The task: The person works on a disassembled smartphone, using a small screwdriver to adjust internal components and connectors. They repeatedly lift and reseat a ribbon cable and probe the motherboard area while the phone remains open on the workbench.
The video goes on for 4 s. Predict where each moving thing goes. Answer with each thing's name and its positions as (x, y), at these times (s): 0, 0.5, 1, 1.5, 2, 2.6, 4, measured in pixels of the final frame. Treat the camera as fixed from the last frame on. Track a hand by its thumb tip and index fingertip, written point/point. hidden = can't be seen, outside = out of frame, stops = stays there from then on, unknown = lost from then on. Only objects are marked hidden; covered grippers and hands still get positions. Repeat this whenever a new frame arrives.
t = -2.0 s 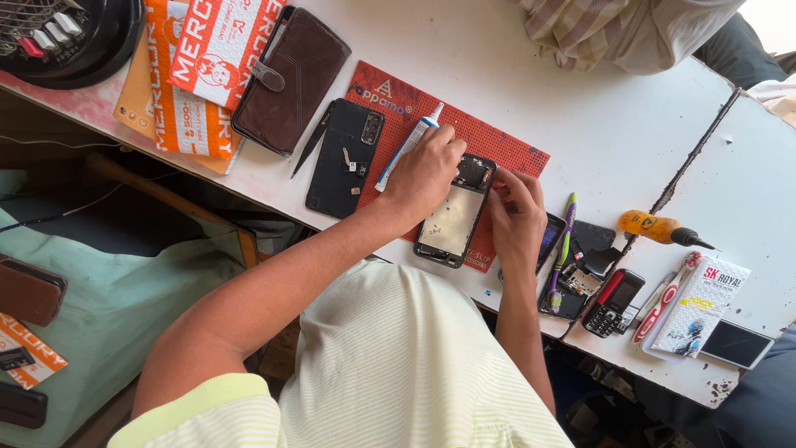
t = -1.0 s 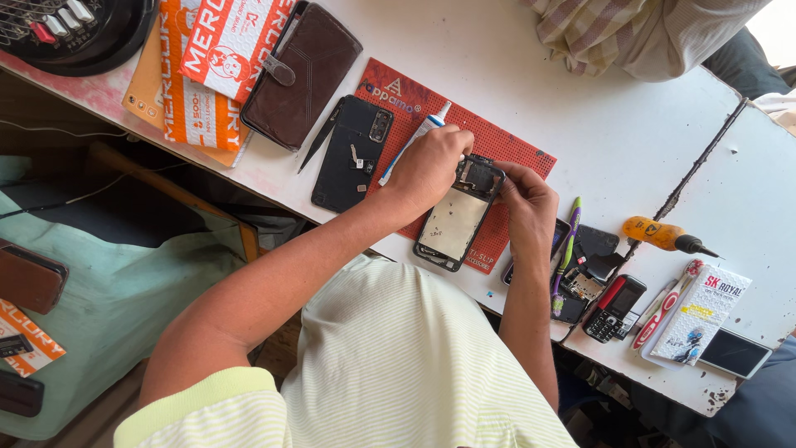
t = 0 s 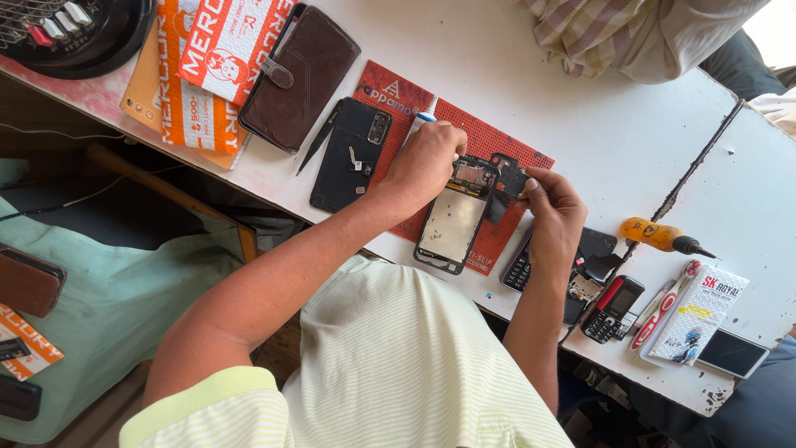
black motherboard cover plate: (509, 178) (467, 169) (472, 171) stops
left hand: (449, 152)/(458, 153) (440, 158)/(443, 159) (451, 164)/(453, 164) (458, 159)/(463, 157) (453, 153)/(456, 154) stops
right hand: (529, 180)/(526, 170) (497, 177)/(494, 167) (495, 172)/(496, 160) (497, 185)/(503, 168) (489, 179)/(498, 160) (483, 180)/(495, 159) (471, 203)/(468, 187)

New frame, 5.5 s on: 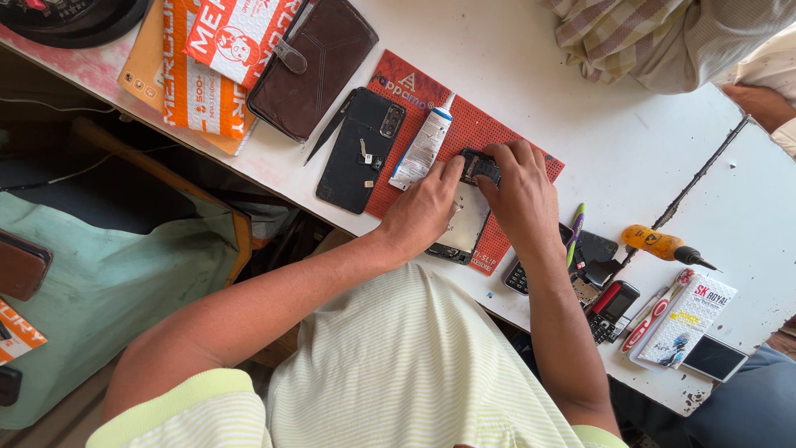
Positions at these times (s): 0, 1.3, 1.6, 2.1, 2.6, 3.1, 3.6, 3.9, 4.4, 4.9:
disassembled smartphone body: (465, 209) (466, 209) (466, 209) (466, 209) (466, 208) (466, 207) (470, 209) (474, 220) (462, 232) (404, 208)
black motherboard cover plate: (481, 168) (479, 166) (476, 166) (477, 166) (483, 168) (483, 169) (487, 171) (494, 181) (481, 192) (407, 161)
left hand: (454, 206)/(457, 157) (453, 204)/(458, 160) (452, 203)/(456, 160) (452, 203)/(456, 162) (460, 199)/(456, 162) (462, 186)/(447, 163) (465, 193)/(459, 170) (466, 200)/(470, 162) (457, 212)/(472, 157) (385, 189)/(388, 140)
right hand: (480, 181)/(487, 150) (481, 180)/(486, 150) (480, 181)/(487, 152) (480, 181)/(486, 150) (512, 172)/(523, 150) (484, 216)/(505, 184) (483, 215)/(505, 187) (525, 212)/(555, 188) outside (562, 225)/(527, 199)

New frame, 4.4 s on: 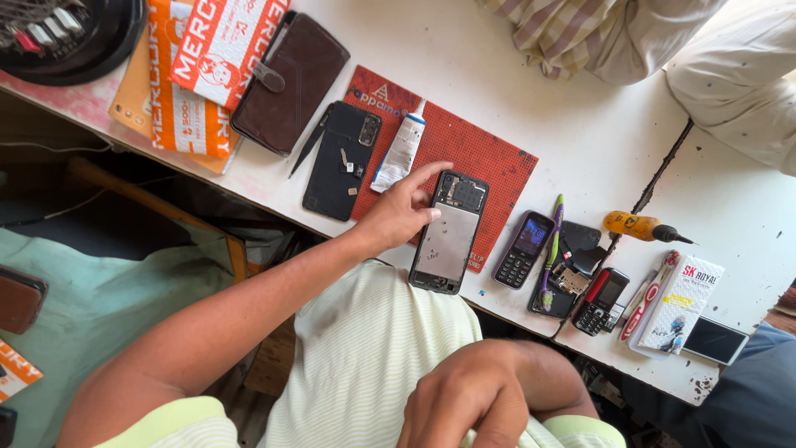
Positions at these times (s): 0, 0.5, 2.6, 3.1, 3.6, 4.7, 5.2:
disassembled smartphone body: (449, 233) (392, 216) (388, 255) (397, 267) (398, 272) (397, 280) (399, 282)
black motherboard cover plate: (463, 193) (390, 170) (394, 208) (407, 222) (407, 226) (407, 234) (413, 239)
left hand: (442, 214)/(451, 161) (371, 198)/(370, 152) (372, 234)/(378, 186) (383, 246)/(390, 198) (383, 209)/(391, 208) (386, 221)/(398, 214) (407, 232)/(406, 218)
right hand: outside/(471, 442) (540, 213)/(503, 192) outside/(436, 436) outside outside outside outside

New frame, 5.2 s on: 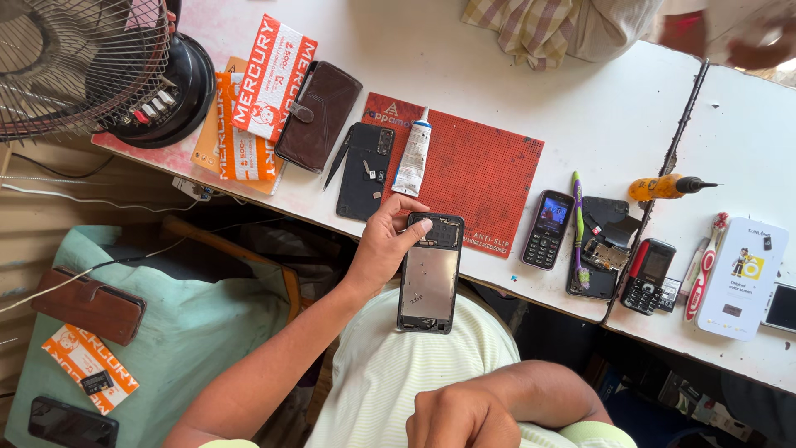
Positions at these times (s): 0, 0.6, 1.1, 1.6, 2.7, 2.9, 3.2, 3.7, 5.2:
left hand: (430, 225)/(427, 213) (449, 234)/(437, 212) (447, 229)/(442, 214) stops
right hand: outside/(477, 447) outside/(474, 442) outside outside outside outside outside outside outside

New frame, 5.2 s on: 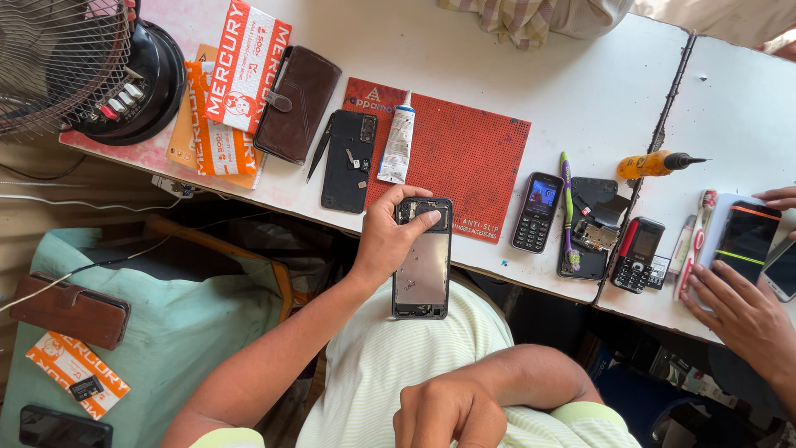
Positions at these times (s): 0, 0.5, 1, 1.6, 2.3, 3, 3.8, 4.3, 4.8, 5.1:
disassembled smartphone body: (422, 259) (420, 260) (419, 261) (418, 258) (420, 255) (417, 248) (413, 231) (406, 221) stops
black motherboard cover plate: (425, 213) (423, 215) (422, 217) (421, 212) (420, 210) (416, 202) (409, 186) (397, 178) stops
smartphone in orange-brown case: hidden hidden hidden hidden hidden hidden (434, 321) (490, 36) (450, 63) (446, 63)
left hand: (437, 216)/(432, 201) (435, 217)/(430, 202) (434, 217)/(428, 203) (432, 214)/(427, 199) (433, 211)/(428, 197) (428, 204)/(423, 190) (420, 187)/(415, 173) (408, 177)/(404, 165) stops
right hand: outside outside outside outside/(456, 438) (449, 444)/(458, 419) (467, 429)/(457, 420) (466, 310)/(430, 332) (525, 92)/(499, 76) (496, 84)/(477, 85) (491, 80)/(472, 84)

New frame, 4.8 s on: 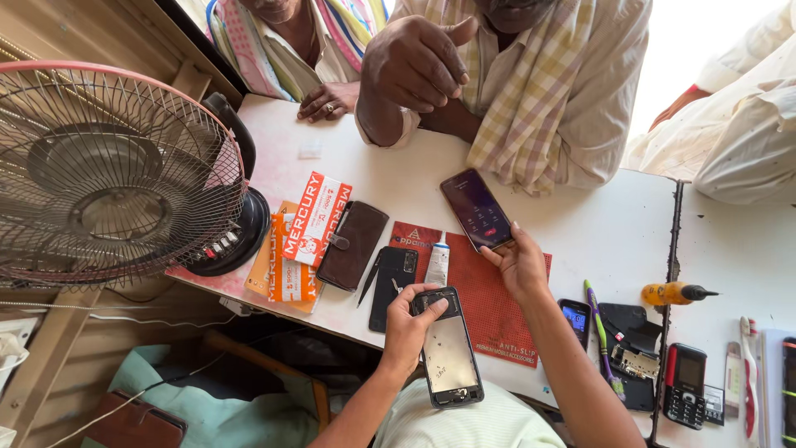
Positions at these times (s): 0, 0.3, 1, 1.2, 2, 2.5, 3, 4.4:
disassembled smartphone body: (446, 347) (446, 347) (447, 348) (446, 348) (456, 389) (464, 414) (465, 419) (443, 408)
black motherboard cover plate: (437, 304) (435, 304) (436, 304) (436, 304) (450, 339) (461, 363) (467, 373) (479, 372)
left hand: (445, 304)/(440, 291) (445, 304)/(439, 291) (445, 302)/(440, 289) (446, 304)/(440, 292) (460, 340)/(455, 323) (475, 367)/(468, 346) (441, 354)/(461, 350) (450, 365)/(457, 371)
right hand: (516, 221)/(501, 221) (513, 218)/(496, 221) (491, 219)/(497, 212) (489, 219)/(494, 211) (511, 248)/(513, 235) (489, 353)/(480, 344) (496, 363)/(486, 352) (512, 371)/(504, 363)

